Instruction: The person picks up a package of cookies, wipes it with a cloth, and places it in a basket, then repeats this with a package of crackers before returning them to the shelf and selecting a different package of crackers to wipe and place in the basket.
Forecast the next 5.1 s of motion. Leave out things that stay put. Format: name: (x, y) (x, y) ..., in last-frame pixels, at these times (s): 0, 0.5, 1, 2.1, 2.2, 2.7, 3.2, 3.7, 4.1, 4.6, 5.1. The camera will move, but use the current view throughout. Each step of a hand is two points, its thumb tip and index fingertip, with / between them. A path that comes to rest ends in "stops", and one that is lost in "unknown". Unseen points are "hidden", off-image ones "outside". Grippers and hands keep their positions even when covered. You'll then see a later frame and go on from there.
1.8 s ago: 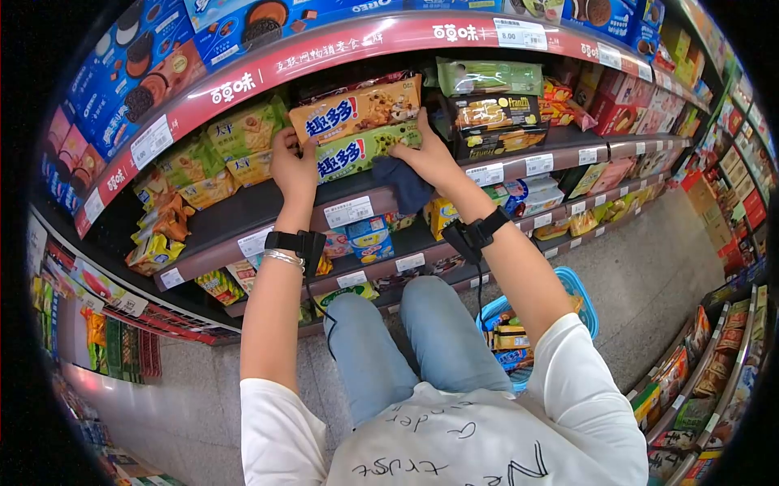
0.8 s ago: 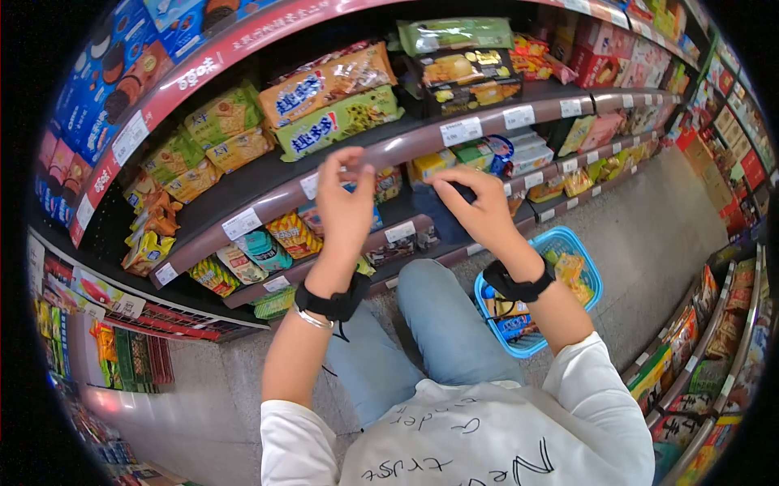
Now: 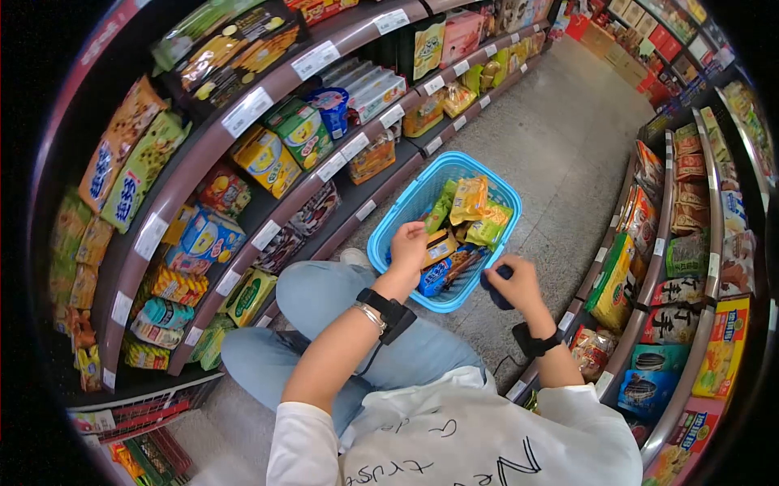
dark blue cloth: (498, 287) (444, 263) hidden (446, 240) (440, 246) (388, 209) (366, 224) (373, 225) (387, 242) (379, 278) (398, 240)
yellow cracker package: (438, 248) (438, 248) (417, 251) (410, 238) (405, 244) (396, 240) (379, 237) (383, 237) (384, 238) (379, 226) (381, 236)
left hand: (426, 233)/(422, 225) (399, 213)/(399, 209) (396, 214)/(394, 210) (397, 208)/(417, 219) (398, 218)/(415, 224) (369, 210)/(389, 203) (350, 208)/(378, 196) (356, 213)/(377, 200) (376, 224)/(386, 214) (371, 219)/(376, 205) (371, 221)/(382, 212)
right hand: (489, 272)/(495, 270) (431, 245)/(441, 249) (431, 249)/(431, 233) (438, 246)/(430, 224) (433, 251)/(421, 225) (388, 216)/(391, 192) (371, 238)/(359, 221) (383, 240)/(371, 222) (389, 247)/(379, 228) (386, 288)/(372, 274) (402, 251)/(394, 235)

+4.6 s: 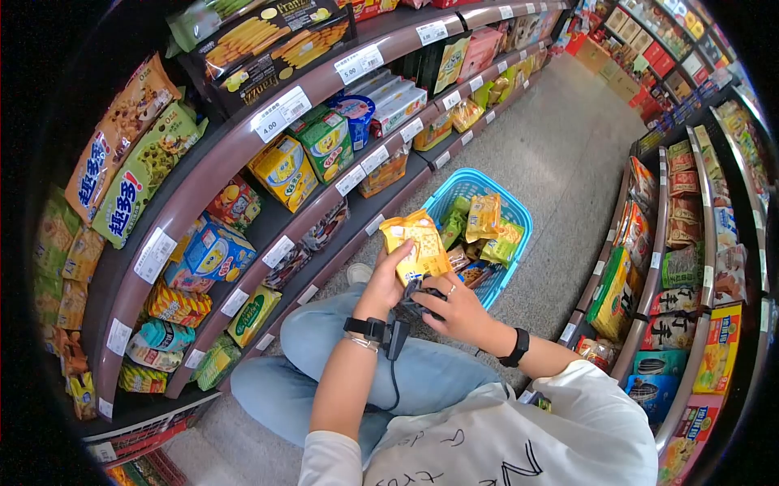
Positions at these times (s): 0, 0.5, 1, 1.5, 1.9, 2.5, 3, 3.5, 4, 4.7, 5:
dark blue cloth: (422, 304) (443, 264) (458, 249) (470, 260) (471, 267) (441, 277) (453, 248) (450, 286) (440, 257) (454, 219) (436, 236)
yellow cracker package: (415, 248) (417, 258) (422, 262) (419, 248) (420, 248) (424, 246) (431, 254) (426, 251) (424, 251) (430, 256) (424, 249)
left hand: (409, 242)/(410, 226) (409, 243)/(416, 233) (407, 241)/(422, 236) (396, 230)/(416, 222) (396, 228)/(416, 221) (400, 229)/(421, 225) (419, 245)/(427, 236) (422, 244)/(425, 235) (423, 245)/(414, 231) (440, 262)/(425, 234) (422, 247)/(416, 224)
right hand: (428, 313)/(417, 300) (445, 275)/(440, 259) (452, 251)/(455, 236) (464, 265)/(468, 248) (465, 275)/(466, 254) (443, 289)/(437, 269) (454, 258)/(451, 237) (451, 295)/(444, 277) (443, 268)/(435, 249) (453, 223)/(448, 210) (438, 246)/(431, 228)

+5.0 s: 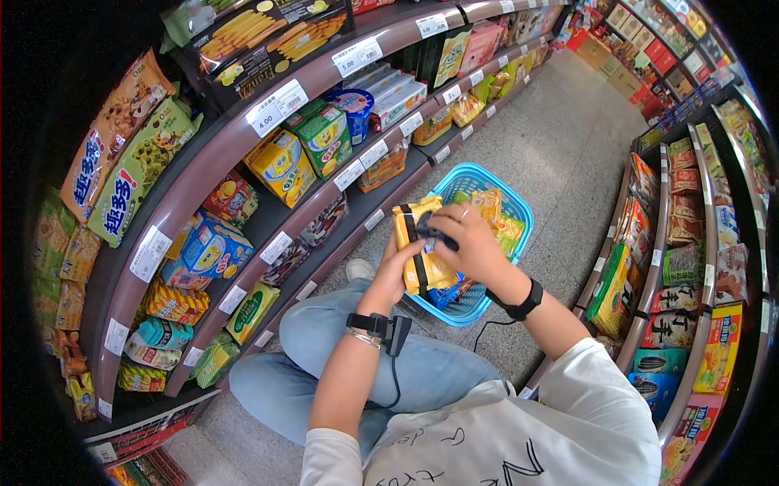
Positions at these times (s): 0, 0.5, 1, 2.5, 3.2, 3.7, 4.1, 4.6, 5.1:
dark blue cloth: (436, 232) (439, 274) (427, 266) (465, 254) (283, 378) (152, 398) (141, 383) (123, 337) (115, 341)
yellow cracker package: (424, 245) (419, 240) (426, 238) (396, 245) (212, 367) (148, 416) (95, 360) (84, 326) (98, 365)
left hand: (422, 243)/(415, 220) (399, 227)/(411, 217) (396, 224)/(425, 219) (370, 248)/(387, 230) (180, 390)/(198, 335) (135, 435)/(129, 384) (94, 403)/(82, 363) (98, 374)/(88, 336) (95, 376)/(83, 349)
right hand: (438, 243)/(431, 224) (442, 290)/(435, 272) (432, 283)/(424, 267) (455, 262)/(455, 243) (281, 392)/(239, 367) (189, 411)/(142, 408) (130, 402)/(105, 338) (102, 361)/(109, 325) (117, 362)/(94, 321)

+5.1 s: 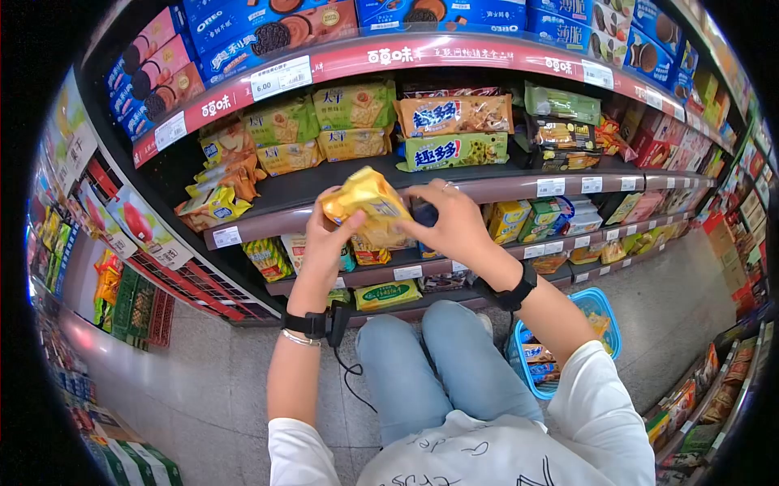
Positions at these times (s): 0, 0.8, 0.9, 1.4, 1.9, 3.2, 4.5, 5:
dark blue cloth: (424, 214) (394, 225) (391, 224) (393, 228) (413, 237) (456, 258) (514, 267) (617, 338)
yellow cracker package: (369, 209) (351, 167) (348, 163) (348, 155) (356, 153) (353, 153) (374, 155) (374, 155)
left hand: (359, 210)/(345, 188) (334, 179)/(323, 179) (331, 174)/(322, 173) (330, 170)/(313, 175) (337, 163)/(309, 153) (342, 152)/(308, 141) (376, 156)/(363, 141) (584, 296)/(583, 288)
right hand: (407, 224)/(413, 190) (378, 206)/(393, 164) (376, 206)/(396, 159) (378, 211)/(395, 165) (402, 226)/(410, 179) (443, 245)/(449, 204) (510, 263)/(506, 251) (617, 327)/(622, 330)

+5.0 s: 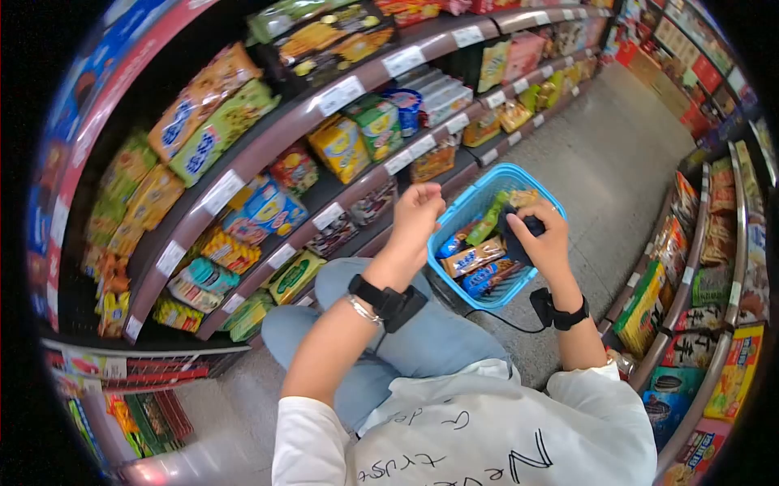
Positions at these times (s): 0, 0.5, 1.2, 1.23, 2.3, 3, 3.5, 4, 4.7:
dark blue cloth: (519, 233) (520, 266) (522, 235) (523, 235) (501, 255) (443, 237) (461, 213) (460, 203) (465, 204)
yellow cracker package: (525, 199) (525, 199) (518, 208) (518, 208) (472, 223) (444, 213) (448, 224) (456, 230) (462, 241)
left hand: (442, 200)/(438, 189) (471, 230)/(471, 228) (463, 223)/(464, 222) (463, 223)/(463, 222) (464, 207)/(474, 209) (425, 206)/(441, 204) (433, 211)/(442, 204) (448, 221)/(448, 207) (461, 242)/(457, 212)
right hand: (512, 219)/(521, 220) (510, 248)/(521, 255) (519, 217)/(529, 224) (521, 218)/(530, 224) (495, 237)/(505, 242) (450, 251)/(443, 234) (464, 228)/(458, 209) (462, 215)/(458, 199) (467, 210)/(466, 197)

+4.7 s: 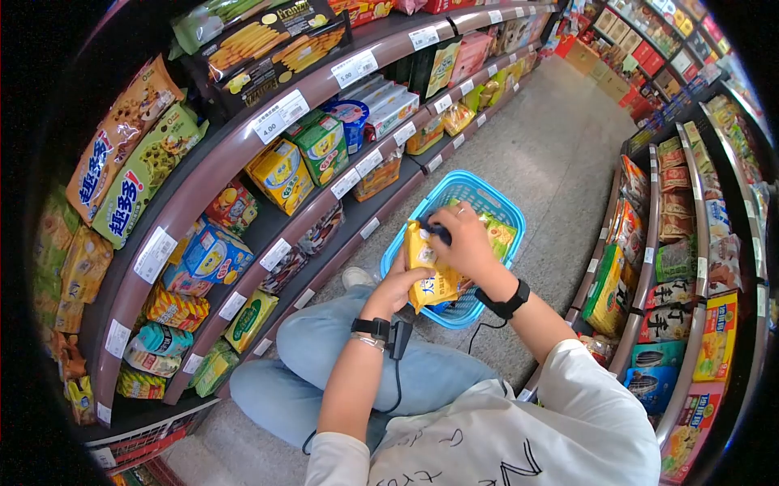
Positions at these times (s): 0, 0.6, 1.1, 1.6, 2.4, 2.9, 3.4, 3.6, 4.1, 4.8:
dark blue cloth: (436, 231) (440, 249) (454, 239) (438, 223) (454, 256) (446, 240) (437, 292) (436, 281) (426, 287) (429, 239)
yellow cracker package: (430, 266) (427, 252) (427, 249) (432, 262) (417, 249) (434, 262) (426, 253) (434, 255) (427, 246) (441, 272)
left hand: (432, 270)/(422, 236) (409, 240)/(420, 229) (400, 234)/(428, 229) (411, 241)/(422, 230) (406, 241)/(415, 235) (426, 250)/(421, 231) (411, 239)/(414, 225) (402, 235)/(432, 232) (392, 230)/(424, 225) (437, 268)/(429, 239)
right hand: (438, 238)/(436, 223) (445, 260)/(440, 246) (455, 250)/(452, 232) (441, 240)/(436, 217) (458, 270)/(451, 250) (450, 256)/(443, 238) (445, 308)/(435, 292) (444, 298)/(434, 280) (433, 304)/(422, 290) (436, 247)/(426, 235)

